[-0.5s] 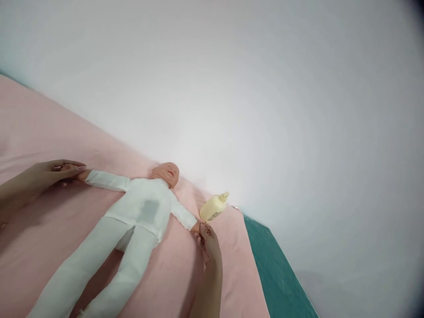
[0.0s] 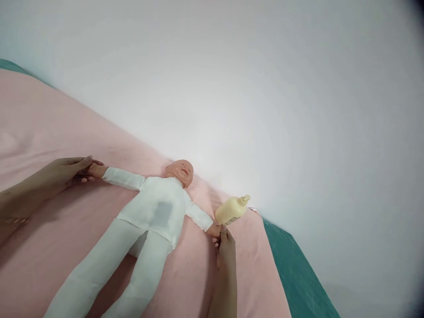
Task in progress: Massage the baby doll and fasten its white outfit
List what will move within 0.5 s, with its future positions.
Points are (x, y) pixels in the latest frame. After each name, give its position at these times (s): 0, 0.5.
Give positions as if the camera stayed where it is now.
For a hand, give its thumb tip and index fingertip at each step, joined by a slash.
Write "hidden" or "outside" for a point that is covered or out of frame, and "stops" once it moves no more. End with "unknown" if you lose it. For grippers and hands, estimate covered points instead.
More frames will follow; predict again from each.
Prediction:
left hand: (95, 158)/(103, 166) (105, 168)/(105, 162)

